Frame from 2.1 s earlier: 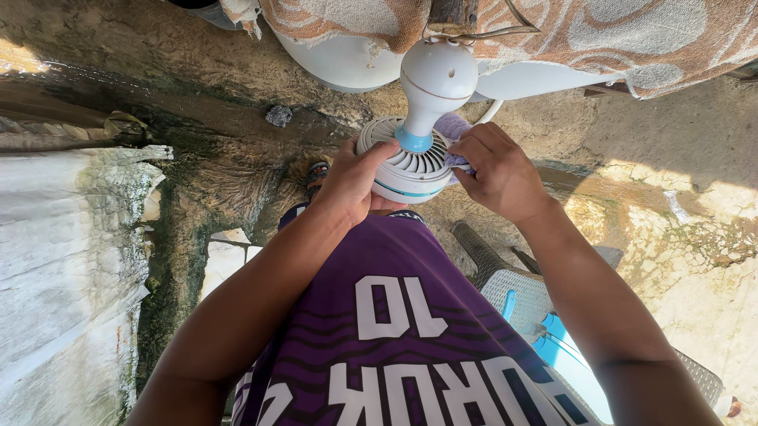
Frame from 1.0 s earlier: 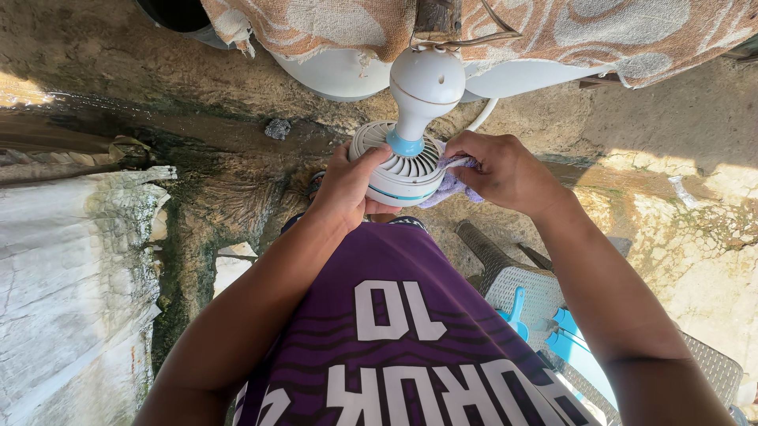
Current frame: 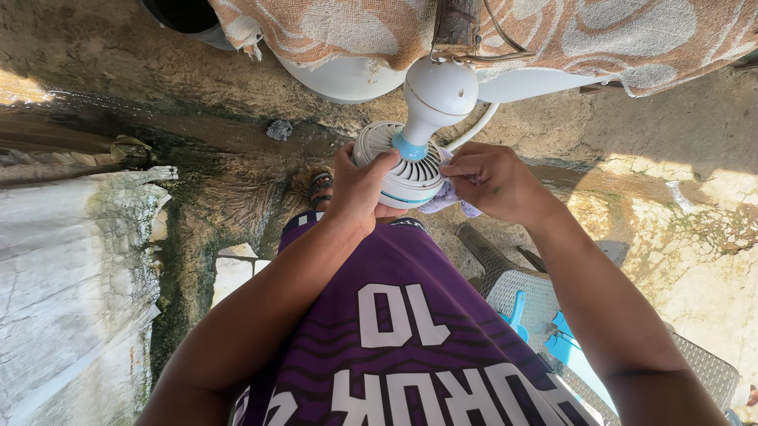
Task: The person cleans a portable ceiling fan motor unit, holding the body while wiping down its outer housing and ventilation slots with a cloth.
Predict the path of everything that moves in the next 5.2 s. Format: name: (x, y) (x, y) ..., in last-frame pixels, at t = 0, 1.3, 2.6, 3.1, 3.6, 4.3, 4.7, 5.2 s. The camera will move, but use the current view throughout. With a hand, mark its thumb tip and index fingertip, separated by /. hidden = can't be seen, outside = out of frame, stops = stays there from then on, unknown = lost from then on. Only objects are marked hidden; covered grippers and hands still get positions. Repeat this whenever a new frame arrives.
purple cloth: (452, 193) (446, 150) (447, 201) (454, 183) (443, 196) (437, 201) (442, 140) (474, 183)
left hand: (395, 150)/(361, 144) (394, 147)/(356, 140) (392, 148)/(351, 138) (395, 151)/(352, 141) (394, 149)/(348, 138) (393, 149)/(346, 137) (390, 147)/(343, 135) (388, 147)/(355, 143)
right hand: (454, 183)/(443, 170) (445, 169)/(445, 164) (430, 184)/(430, 182) (443, 170)/(441, 167) (438, 177)/(437, 174) (434, 178)/(434, 177) (431, 175)/(432, 175) (499, 159)/(499, 154)

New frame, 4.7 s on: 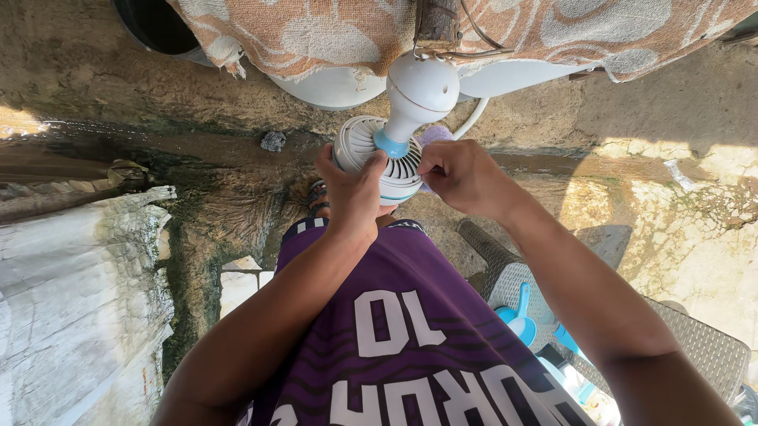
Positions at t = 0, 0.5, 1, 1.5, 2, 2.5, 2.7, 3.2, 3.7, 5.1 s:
white and blue fan motor unit: (394, 136) (409, 140) (408, 144) (415, 136) (415, 136) (415, 136) (414, 147) (425, 151) (432, 148) (436, 139)
purple cloth: (434, 142) (469, 183) (480, 166) (481, 179) (475, 211) (495, 213) (486, 187) (487, 176) (483, 163) (524, 186)
left hand: (383, 153)/(336, 144) (381, 153)/(348, 151) (380, 159)/(344, 149) (476, 194)/(480, 153) (483, 198)/(477, 195) (374, 143)/(360, 142) (370, 137)/(381, 149) (403, 172)/(408, 171) (415, 168)/(400, 173) (513, 196)/(507, 180)
right hand: (426, 178)/(427, 178) (492, 157)/(491, 151) (507, 152)/(507, 149) (505, 183)/(506, 178) (487, 225)/(501, 211) (530, 186)/(531, 177) (488, 184)/(487, 168) (483, 169)/(486, 162) (481, 167)/(472, 157) (523, 188)/(535, 175)

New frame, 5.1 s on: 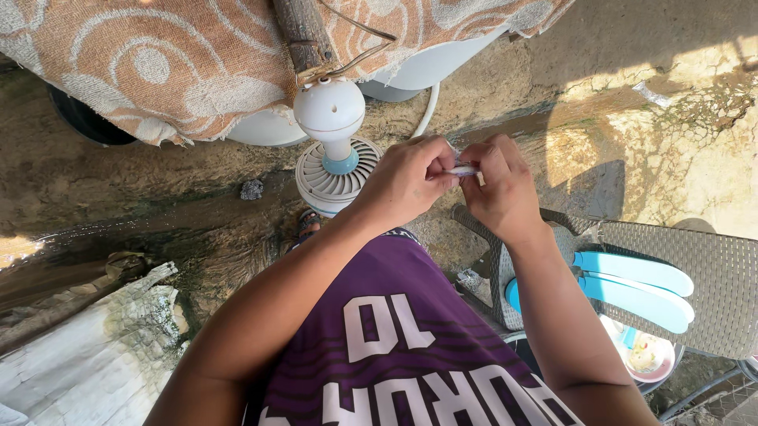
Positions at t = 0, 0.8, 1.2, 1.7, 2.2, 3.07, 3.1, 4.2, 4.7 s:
white and blue fan motor unit: (339, 151) (339, 151) (339, 151) (351, 165) (348, 163) (342, 161) (344, 161) stops
purple cloth: (462, 169) (428, 206) (427, 177) (404, 152) (410, 160) (413, 170) (415, 172) (400, 156) (405, 214)
left hand: (455, 182)/(444, 168) (413, 192)/(405, 189) (334, 179)/(295, 165) (355, 179)/(348, 180) (356, 177)/(361, 176) (359, 175)/(356, 174) (358, 174)/(354, 175) (356, 178)/(349, 175) (359, 178)/(339, 186)
right hand: (465, 170)/(467, 156) (442, 185)/(429, 183) (414, 160)/(410, 157) (410, 156)/(402, 154) (407, 165)/(401, 155) (403, 160)/(405, 155) (403, 160)/(405, 156) (399, 165)/(404, 164) (398, 168)/(403, 164)

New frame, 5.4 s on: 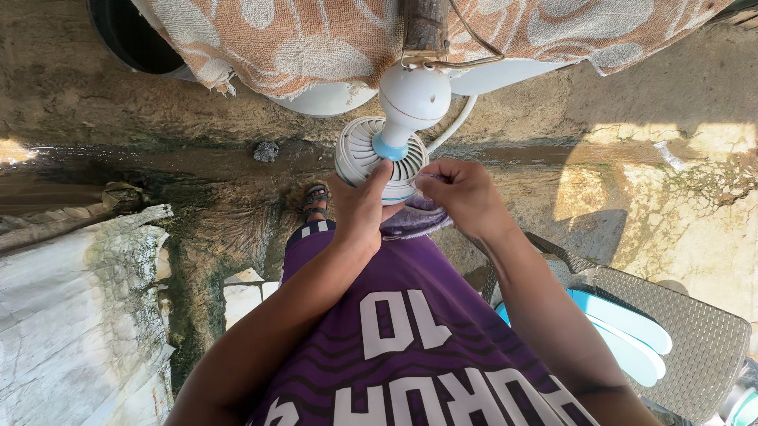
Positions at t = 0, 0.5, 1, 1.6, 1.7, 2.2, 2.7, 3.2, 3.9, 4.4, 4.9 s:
purple cloth: (417, 218) (447, 190) (451, 183) (445, 158) (442, 154) (440, 157) (452, 177) (438, 163) (433, 168) (430, 185) (414, 208)
left hand: (386, 164)/(358, 168) (385, 166)/(351, 161) (360, 157)/(364, 162) (387, 175)/(382, 166) (388, 176)/(378, 167) (389, 172)/(365, 164) (394, 174)/(370, 167) (392, 170)/(363, 167) (389, 172)/(356, 165) (389, 173)/(354, 166) (369, 163)/(358, 173)
right hand: (423, 181)/(424, 183) (444, 167)/(440, 167) (459, 160)/(451, 155) (440, 153)/(439, 145) (437, 149)/(435, 141) (433, 154)/(434, 152) (441, 149)/(442, 153) (434, 155)/(437, 152) (429, 157)/(432, 154) (430, 152)/(432, 150) (423, 182)/(429, 181)

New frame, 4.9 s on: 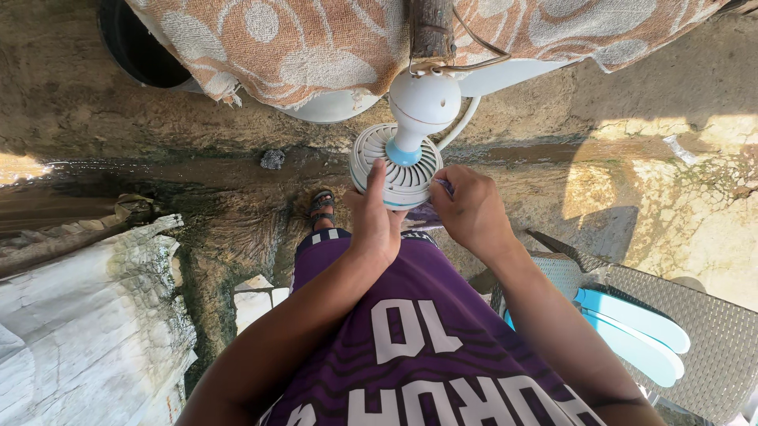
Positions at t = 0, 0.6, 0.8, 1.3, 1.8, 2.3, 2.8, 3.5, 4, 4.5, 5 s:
purple cloth: (426, 211) (451, 142) (446, 182) (446, 176) (447, 217) (459, 154) (453, 192) (450, 187) (444, 208) (451, 176) (441, 189)
left hand: (380, 168)/(368, 177) (408, 178)/(386, 159) (407, 178)/(378, 172) (407, 178)/(377, 165) (404, 175)/(385, 164) (404, 176)/(387, 162) (407, 175)/(383, 164) (409, 171)/(381, 178) (394, 170)/(377, 180) (375, 163)/(388, 164) (381, 166)/(387, 162)
right hand: (435, 185)/(441, 183) (443, 162)/(449, 158) (438, 182)/(442, 179) (439, 167)/(445, 165) (466, 182)/(468, 179) (459, 171)/(460, 163) (453, 170)/(453, 161) (447, 173)/(452, 172) (448, 180)/(452, 177) (447, 165)/(448, 160) (439, 177)/(441, 172)

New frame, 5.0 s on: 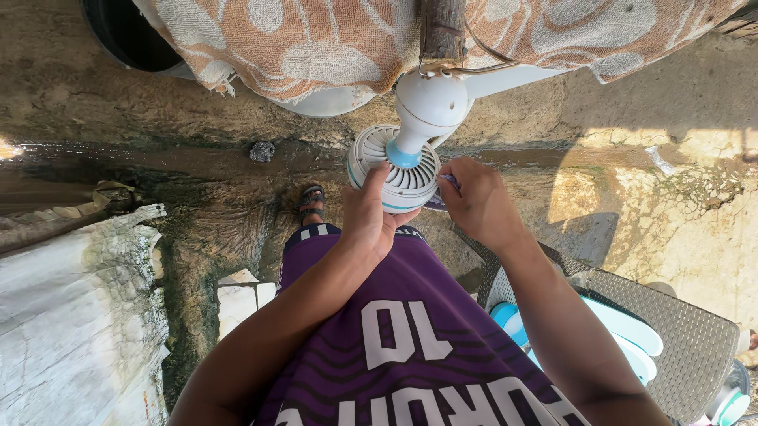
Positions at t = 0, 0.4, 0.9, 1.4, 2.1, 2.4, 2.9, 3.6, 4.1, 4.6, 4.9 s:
purple cloth: (443, 192) (450, 173) (448, 182) (434, 209) (450, 174) (450, 177) (434, 207) (447, 168) (449, 153) (452, 168) (454, 163)
left hand: (384, 166)/(389, 162) (384, 167)/(386, 162) (384, 164)/(394, 163) (383, 165)/(388, 160) (387, 169)/(388, 159) (388, 167)/(385, 156) (383, 163)/(375, 154) (372, 158)/(375, 151) (368, 155)/(380, 154) (368, 153)/(381, 156) (369, 156)/(374, 159)
right hand: (442, 180)/(444, 175) (443, 153)/(445, 151) (445, 170)/(449, 168) (444, 181)/(445, 177) (444, 151)/(447, 149) (448, 163)/(451, 161) (438, 183)/(442, 183) (442, 154)/(444, 150) (447, 148)/(448, 145) (450, 154)/(449, 150) (454, 153)/(448, 150)

